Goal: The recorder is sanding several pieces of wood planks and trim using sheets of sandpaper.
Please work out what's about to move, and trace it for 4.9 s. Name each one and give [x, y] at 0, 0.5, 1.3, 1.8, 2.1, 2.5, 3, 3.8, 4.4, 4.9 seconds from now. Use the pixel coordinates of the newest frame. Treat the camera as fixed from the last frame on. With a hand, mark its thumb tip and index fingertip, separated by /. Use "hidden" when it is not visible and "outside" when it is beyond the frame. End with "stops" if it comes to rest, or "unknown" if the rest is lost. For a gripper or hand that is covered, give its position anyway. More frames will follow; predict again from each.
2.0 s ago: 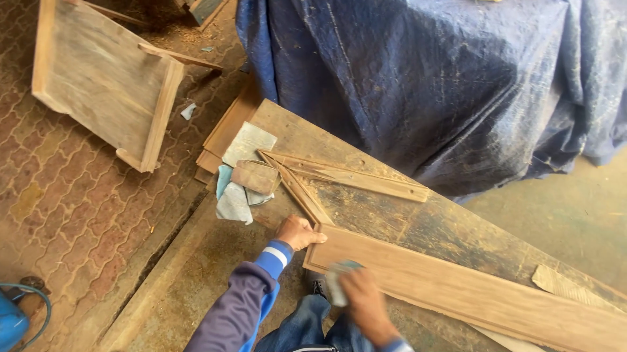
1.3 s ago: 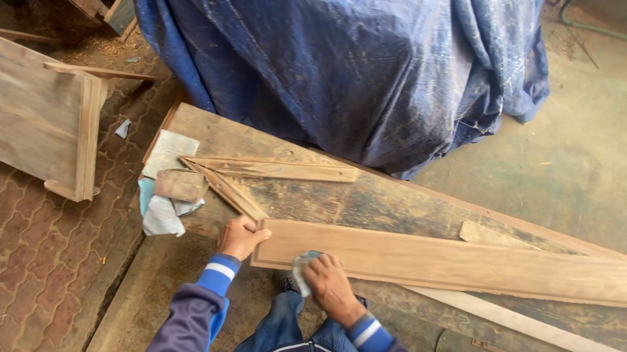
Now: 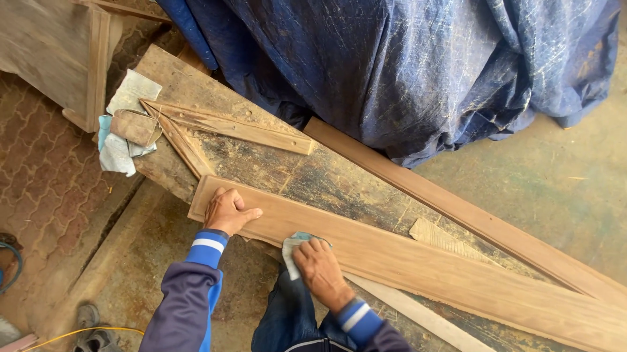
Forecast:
long wide wooden plank: [421, 271] [423, 270] [426, 269] [425, 270] [421, 272] [435, 273] [437, 278] [435, 284] [428, 281] [427, 278]
folded blue-grey sandpaper: [297, 250] [329, 263] [357, 270] [325, 261] [392, 287] [397, 286] [389, 288] [507, 328] [542, 335] [534, 330]
left hand: [258, 212]/[237, 209] [259, 212]/[239, 208] [257, 211]/[238, 207] [257, 212]/[238, 208] [259, 213]/[238, 209] [307, 220]/[299, 207] [382, 243]/[380, 228] [381, 255]/[382, 235] stops
right hand: [307, 265]/[300, 253] [340, 282]/[334, 260] [366, 283]/[357, 267] [338, 280]/[330, 264] [387, 298]/[387, 281] [403, 305]/[399, 285] [405, 303]/[399, 290] [499, 340]/[497, 321] [525, 346]/[529, 327] [519, 342]/[521, 323]

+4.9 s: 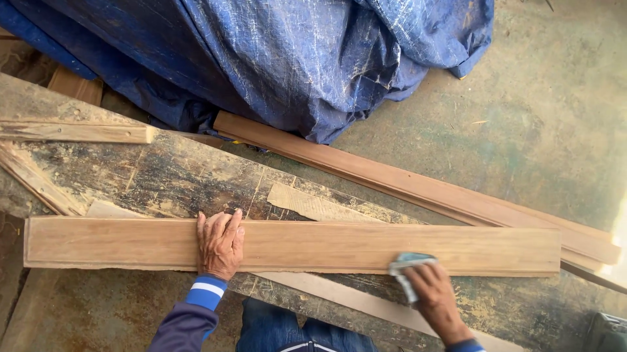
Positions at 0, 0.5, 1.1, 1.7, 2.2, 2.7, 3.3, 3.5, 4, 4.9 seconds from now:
long wide wooden plank: [294, 246] [308, 252] [249, 251] [218, 251] [223, 252] [244, 246] [278, 249] [306, 250] [313, 248] [307, 245]
folded blue-grey sandpaper: [407, 272] [300, 275] [169, 270] [50, 272] [91, 270] [248, 270] [305, 270] [289, 274] [397, 275] [440, 271]
left hand: [242, 232]/[239, 213] [224, 233]/[215, 213] [139, 241]/[117, 248] [61, 243]/[66, 248] [71, 240]/[72, 253] [64, 240]/[67, 251] [222, 243]/[205, 247] [226, 248]/[211, 250] [253, 251]/[248, 236] [309, 256]/[291, 216]
right hand: [397, 287]/[393, 269] [315, 286]/[299, 271] [188, 279]/[169, 268] [72, 277]/[56, 270] [105, 281]/[90, 269] [247, 278]/[236, 265] [316, 283]/[301, 267] [303, 284]/[291, 270] [396, 286]/[391, 271] [443, 284]/[437, 268]

